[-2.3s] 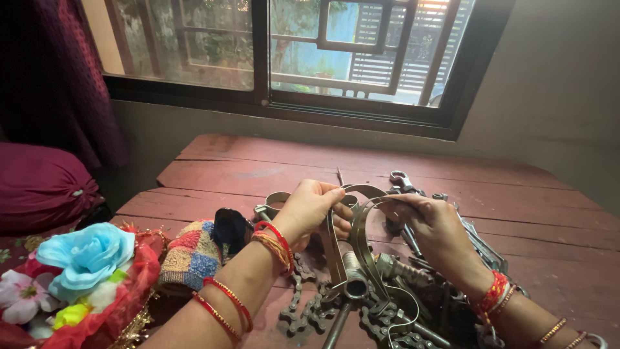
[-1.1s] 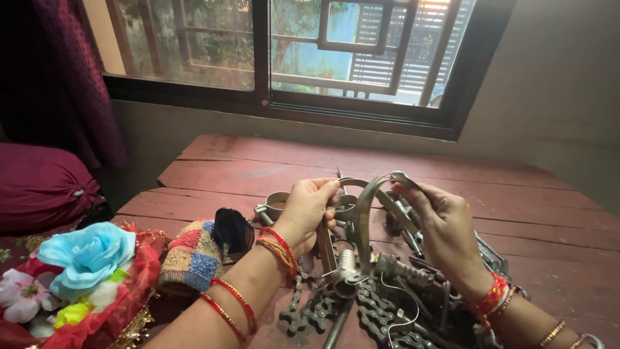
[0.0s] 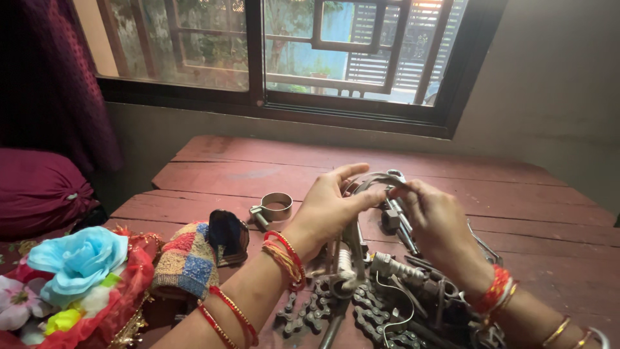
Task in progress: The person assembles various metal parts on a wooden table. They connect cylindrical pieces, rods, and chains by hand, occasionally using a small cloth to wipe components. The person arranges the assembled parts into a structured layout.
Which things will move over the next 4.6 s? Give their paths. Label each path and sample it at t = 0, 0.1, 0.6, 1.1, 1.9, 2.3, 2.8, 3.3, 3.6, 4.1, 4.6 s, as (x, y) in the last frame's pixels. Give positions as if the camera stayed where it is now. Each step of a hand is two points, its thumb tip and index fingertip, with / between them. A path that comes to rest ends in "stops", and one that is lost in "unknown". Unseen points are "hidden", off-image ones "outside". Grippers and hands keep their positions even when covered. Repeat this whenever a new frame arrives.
bunch of curved metal straps: (376, 180) (393, 169) (477, 181) (491, 214) (497, 235) stops
green-handled screwdriver: (355, 213) (355, 213) (355, 213) (355, 213) (355, 213) (355, 213) (355, 213) (355, 213) (355, 213) (350, 218) (341, 224)
ring hose clamp with bolt: (339, 208) (339, 208) (339, 208) (339, 208) (339, 208) (339, 208) (339, 208) (338, 209) (322, 211) stops
left hand: (381, 196)/(365, 169) (374, 184)/(357, 163) (395, 250)/(383, 218) (387, 257)/(377, 228) (312, 199)/(313, 197) (334, 229)/(309, 212) (325, 244)/(316, 228) (336, 236)/(341, 211) (326, 236)/(322, 220) (332, 235)/(336, 209) (339, 248)/(342, 218)
right hand: (404, 188)/(394, 195) (417, 182)/(409, 192) (494, 193)/(487, 209) (497, 226)/(491, 240) (387, 225)/(388, 207) (370, 248)/(365, 210) (358, 261)/(345, 229) (366, 264)/(342, 234) (367, 265)/(338, 231) (363, 264)/(351, 226) (361, 254)/(341, 225)

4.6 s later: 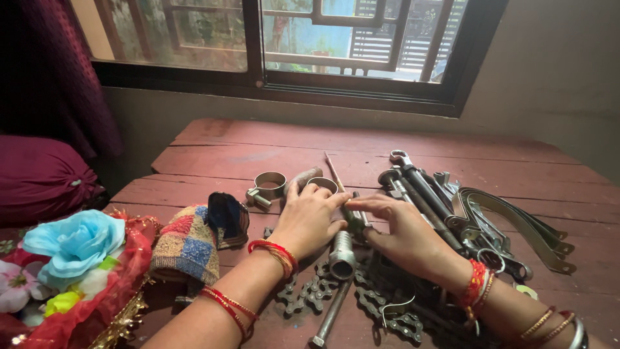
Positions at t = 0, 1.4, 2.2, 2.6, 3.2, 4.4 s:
green-handled screwdriver: (344, 196) (344, 198) (342, 200) (343, 194) (386, 183) (411, 184)
left hand: (343, 226)/(346, 196) (348, 230)/(353, 205) (346, 227)/(357, 212) (344, 212)/(352, 199) (371, 199)/(384, 182) (351, 208)/(353, 204)
right hand: (365, 232)/(345, 202) (366, 231)/(357, 220) (367, 227)/(360, 218) (366, 216)/(364, 202) (391, 178)/(376, 182) (428, 219)/(416, 207)

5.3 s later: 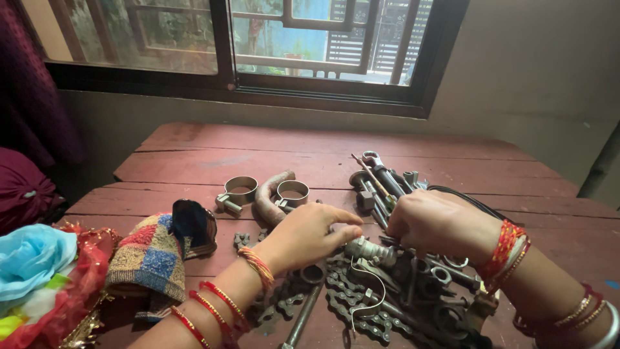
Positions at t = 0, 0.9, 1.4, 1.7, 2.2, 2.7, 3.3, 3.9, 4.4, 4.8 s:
ribbed silver hose fitting: (372, 251) (371, 252) (367, 250) (353, 249) (346, 248) (347, 247) (336, 237) (324, 264) stops
long dark bolt: hidden hidden hidden hidden hidden hidden hidden (383, 234) (356, 217) (354, 206)
left hand: (358, 233)/(357, 223) (356, 257)/(357, 237) (353, 254)/(358, 230) (335, 254)/(340, 237) (350, 254)/(332, 234) (353, 258)/(352, 245) (336, 249)/(339, 236) (336, 237)/(320, 231) (324, 233)/(327, 220) (323, 232)/(331, 222)
right hand: (409, 242)/(402, 242) (397, 238)/(398, 243) (402, 242)/(398, 244) (395, 243)/(377, 242) (394, 231)/(381, 229) (409, 246)/(405, 248) (357, 227)/(351, 219) (359, 217)/(355, 211) (363, 201)/(355, 192) (369, 200)/(364, 190)

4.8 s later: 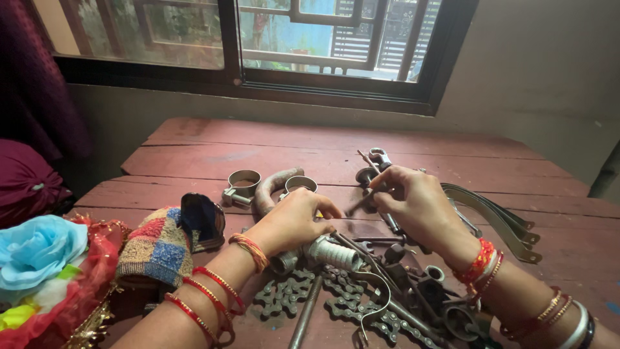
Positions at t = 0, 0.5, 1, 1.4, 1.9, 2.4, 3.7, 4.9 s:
long dark bolt: (362, 202) (361, 219) stops
left hand: (330, 227)/(338, 217) (331, 228)/(334, 218) (328, 229)/(332, 224) (327, 228)/(333, 226) (346, 234)/(342, 231) (336, 245)/(338, 243) (340, 224)/(345, 198) (323, 223)/(318, 216)
right hand: (377, 195)/(372, 185) (381, 230)/(381, 224) (377, 241)/(366, 232) (381, 231)/(376, 227) (382, 243)/(377, 242) (387, 241)/(386, 237) (391, 200)/(389, 201) (377, 237)/(367, 233)

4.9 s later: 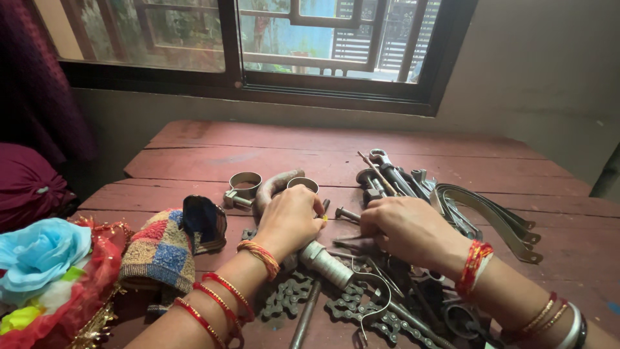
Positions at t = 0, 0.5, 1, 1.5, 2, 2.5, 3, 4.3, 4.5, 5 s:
steel bolt: (325, 207) (322, 211) (326, 204) (344, 199) (345, 214) (355, 223) stops
thin dark metal pin: (355, 247) (355, 247) (355, 247) (355, 247) (355, 247) (355, 247) (355, 247) (348, 260) (350, 256) (350, 211)
left hand: (323, 224)/(319, 217) (319, 227)/(307, 208) (315, 200)/(306, 207) (325, 198)/(323, 201) (336, 214)/(329, 179) (331, 242)/(328, 234) (331, 253)/(331, 243) (327, 258)/(328, 246) (330, 254)/(326, 244) (333, 212)/(331, 214)
right hand: (377, 238)/(367, 233) (385, 213)/(381, 213) (384, 214)/(377, 211) (363, 213)/(369, 209) (375, 226)/(363, 215) (370, 228)/(368, 223) (377, 257)/(370, 253) (377, 225)/(373, 218) (376, 219)/(370, 212) (371, 206)/(364, 202)

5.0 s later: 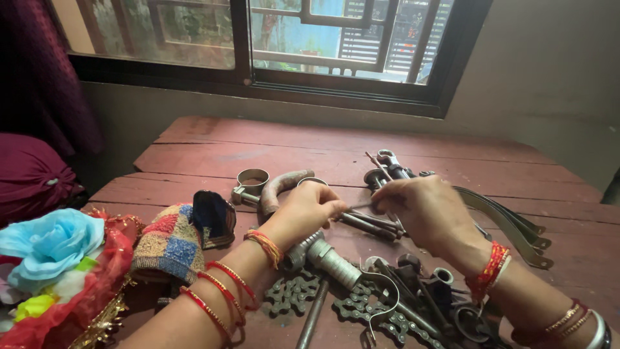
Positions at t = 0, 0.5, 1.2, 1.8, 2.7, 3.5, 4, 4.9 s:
thin dark metal pin: (360, 206) (373, 206) (376, 211) (376, 215) hidden hidden hidden hidden
slim silver screw: hidden hidden hidden hidden (394, 259) hidden hidden (394, 201)
left hand: (342, 208)/(340, 210) (307, 183)/(313, 183) (305, 195)/(312, 195) (371, 251)/(362, 238) (379, 258)/(365, 247) (386, 243)/(359, 225) (371, 235)/(351, 225) (357, 230)/(350, 211)
right hand: (381, 202)/(374, 198) (392, 205)/(390, 207) (391, 209)/(385, 208) (393, 258)/(383, 241) (401, 237)/(381, 227) (386, 227)/(377, 211) (386, 275)/(393, 253) (425, 194)/(419, 190)

